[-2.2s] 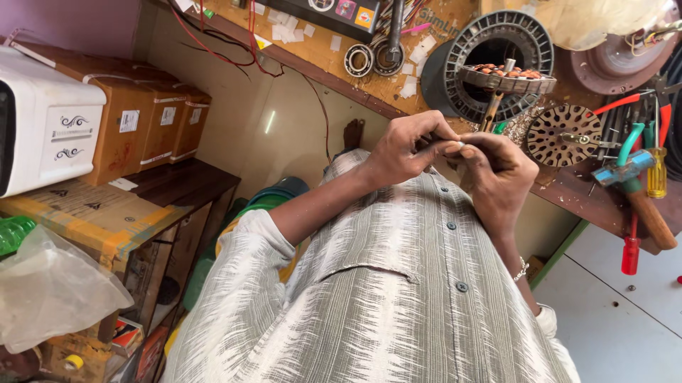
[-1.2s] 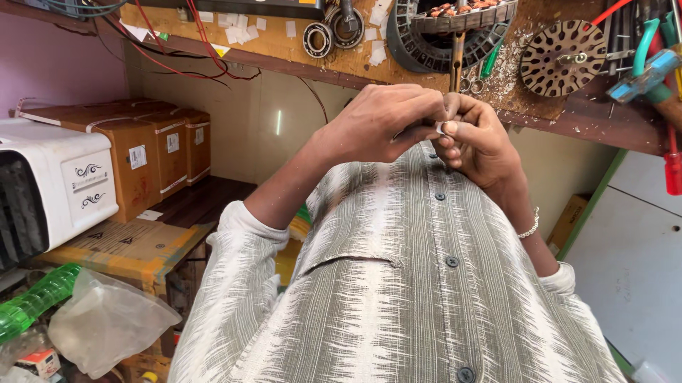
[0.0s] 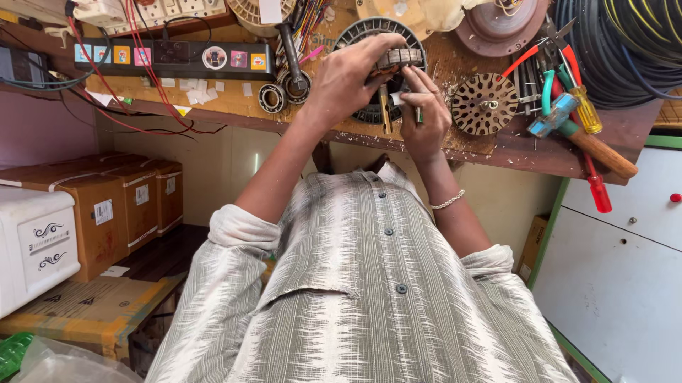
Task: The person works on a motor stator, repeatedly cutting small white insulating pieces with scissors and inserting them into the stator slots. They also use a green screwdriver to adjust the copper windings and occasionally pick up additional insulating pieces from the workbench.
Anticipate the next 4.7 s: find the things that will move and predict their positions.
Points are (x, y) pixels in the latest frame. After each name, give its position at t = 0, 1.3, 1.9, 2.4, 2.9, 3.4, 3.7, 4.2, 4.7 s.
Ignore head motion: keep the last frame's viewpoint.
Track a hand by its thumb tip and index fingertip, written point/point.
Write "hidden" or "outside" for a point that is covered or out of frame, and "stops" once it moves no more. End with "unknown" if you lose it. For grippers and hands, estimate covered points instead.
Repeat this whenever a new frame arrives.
copper-wound motor stator with shaft: (392, 61) (388, 59) (397, 61) (397, 53) (398, 53) (402, 50) (404, 49) (412, 49) (420, 46)
small white insulating piece: (397, 98) (406, 80) (431, 64) (416, 59) (407, 60) (402, 51) stops
left hand: (394, 73)/(403, 32) (392, 66)/(395, 45) (402, 69)/(401, 36) (396, 64)/(392, 27) (395, 65)/(387, 33) (393, 61)/(390, 14) (394, 62)/(391, 8) (391, 61)/(394, 15) (386, 68)/(401, 14)
right hand: (399, 88)/(405, 92) (407, 66)/(417, 69) (431, 62)/(444, 62) (420, 56)/(424, 51) (412, 58)/(413, 55) (406, 56)/(410, 51) (406, 57)/(401, 49) (408, 61)/(397, 50) (415, 68)/(396, 54)

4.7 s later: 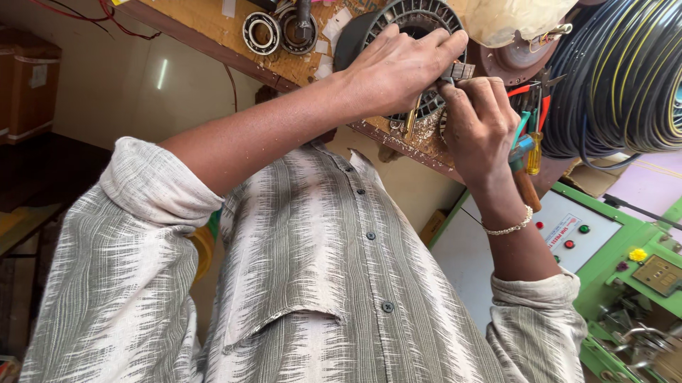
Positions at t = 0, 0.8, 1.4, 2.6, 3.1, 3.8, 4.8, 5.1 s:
copper-wound motor stator with shaft: (453, 71) (442, 79) (429, 83) (421, 91) (436, 86) (450, 93) (448, 73) (446, 82)
left hand: (415, 80)/(459, 38) (415, 84)/(444, 55) (410, 95)/(430, 69) (423, 107)/(426, 81) (435, 104)/(441, 69) (445, 119)/(453, 79) (448, 94)/(456, 61) (438, 101)/(456, 69)
right hand: (454, 103)/(447, 84) (444, 103)/(440, 93) (430, 112)/(431, 104) (430, 102)/(439, 79) (445, 106)/(457, 76) (470, 115)/(505, 88) (445, 142)/(438, 138) (456, 141)/(445, 138)

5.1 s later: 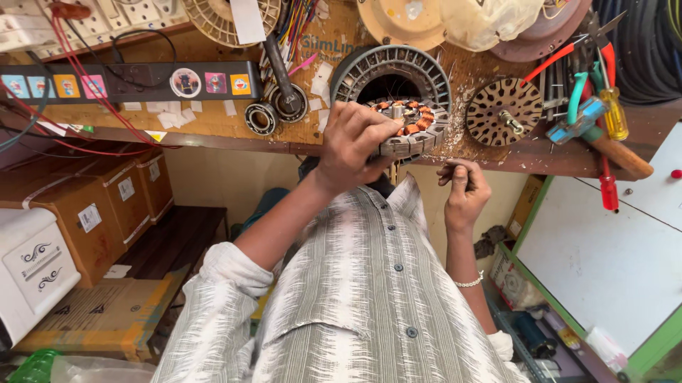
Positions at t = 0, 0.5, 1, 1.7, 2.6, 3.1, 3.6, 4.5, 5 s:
copper-wound motor stator with shaft: (405, 127) (426, 148) (416, 152) (405, 160) (411, 145) (391, 154) stops
small white insulating piece: hidden hidden hidden hidden hidden (323, 133) (323, 133) (303, 178) (380, 188)
metal scissors: (420, 142) (420, 142) (420, 142) (420, 142) (420, 142) (420, 142) (418, 158) (467, 201) (418, 211)
left hand: (400, 151)/(398, 123) (398, 158)/(428, 128) (404, 164)/(431, 136) (403, 178)/(415, 145) (400, 160)/(388, 129) (327, 185)/(329, 152) (306, 177)/(318, 149) (305, 206)/(307, 200) (379, 234)/(384, 219)
right hand: (460, 160)/(450, 157) (447, 185)/(453, 173) (427, 160)/(426, 156) (422, 151)/(427, 160) (436, 148)/(442, 146) (430, 191)/(422, 180) (411, 194)/(418, 174) (421, 223)/(431, 212) (399, 273)/(399, 245)

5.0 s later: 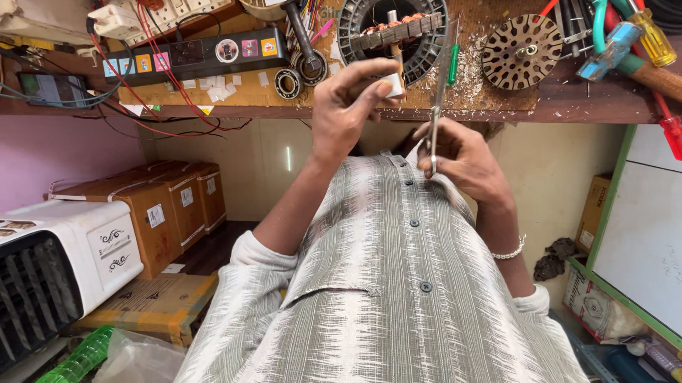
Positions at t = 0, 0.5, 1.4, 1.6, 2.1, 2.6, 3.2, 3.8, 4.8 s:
small white insulating piece: (393, 85) (407, 79) (394, 98) (391, 122) (408, 120) (411, 133) (411, 135) (418, 127) hidden
metal scissors: (437, 112) (419, 128) (447, 104) (440, 96) (430, 88) stops
left hand: (384, 85)/(388, 71) (404, 71)/(406, 74) (385, 101)/(389, 85) (382, 120)/(386, 113) (393, 121)/(397, 118) (404, 132)/(404, 131) (410, 140)/(401, 135) (409, 135)/(413, 122) (398, 135)/(397, 123)
right hand: (419, 164)/(417, 138) (412, 191)/(399, 157) (434, 140)/(443, 120) (434, 119)/(440, 109) (408, 121)/(411, 109) (414, 138)/(419, 130) (415, 130)/(414, 126) (422, 125)/(428, 117) (413, 127)/(409, 119)

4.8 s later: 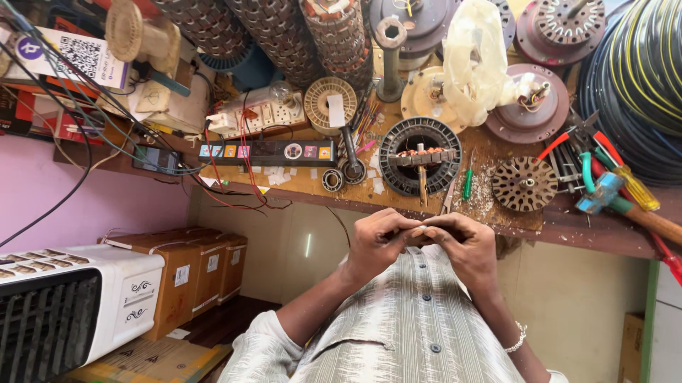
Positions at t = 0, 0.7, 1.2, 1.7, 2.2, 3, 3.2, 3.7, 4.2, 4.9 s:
copper-wound motor stator with shaft: (421, 159) (421, 159) (421, 159) (421, 159) (425, 163) (422, 143) (420, 141) (415, 153) (420, 154) (428, 151)
small white insulating piece: hidden (419, 233) (410, 236) (420, 232) (473, 195) (433, 153) (430, 149) (420, 158) (418, 160) (425, 158)
left hand: (417, 231)/(417, 222) (415, 235)/(414, 231) (409, 250)/(406, 234) (414, 241)/(418, 226) (427, 170)/(426, 146) (424, 155)/(427, 134) (423, 156)/(426, 133) (414, 164)/(420, 137) (417, 169)/(425, 149) (425, 167)/(438, 151)
right hand: (429, 228)/(426, 221) (424, 233)/(427, 225) (418, 234)/(418, 232) (427, 229)/(427, 227) (472, 192)/(477, 191) (440, 150)/(438, 149) (438, 148)/(438, 147) (427, 158)/(428, 155) (428, 166)/(422, 163) (433, 166)/(426, 160)

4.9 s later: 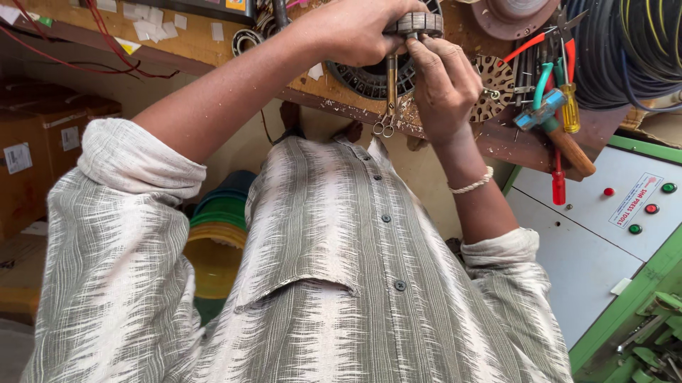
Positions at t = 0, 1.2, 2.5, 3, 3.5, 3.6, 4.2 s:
copper-wound motor stator with shaft: (412, 23) (400, 72) (384, 73) (364, 62) (378, 61) (381, 59) (388, 55)
green screwdriver: (440, 76) (440, 76) (440, 76) (440, 76) (425, 54) (426, 53) (562, 30)
left hand: (401, 46)/(422, 26) (403, 88)/(390, 46) (378, 88)/(369, 65) (367, 87)/(353, 48) (382, 80)/(372, 56) (386, 80)/(377, 54) (386, 79)/(376, 50)
right hand: (418, 49)/(416, 40) (395, 89)/(415, 52) (428, 85)/(436, 66) (401, 101)/(406, 68) (407, 99)/(408, 72) (410, 93)/(411, 70) (539, 76)/(588, 70)

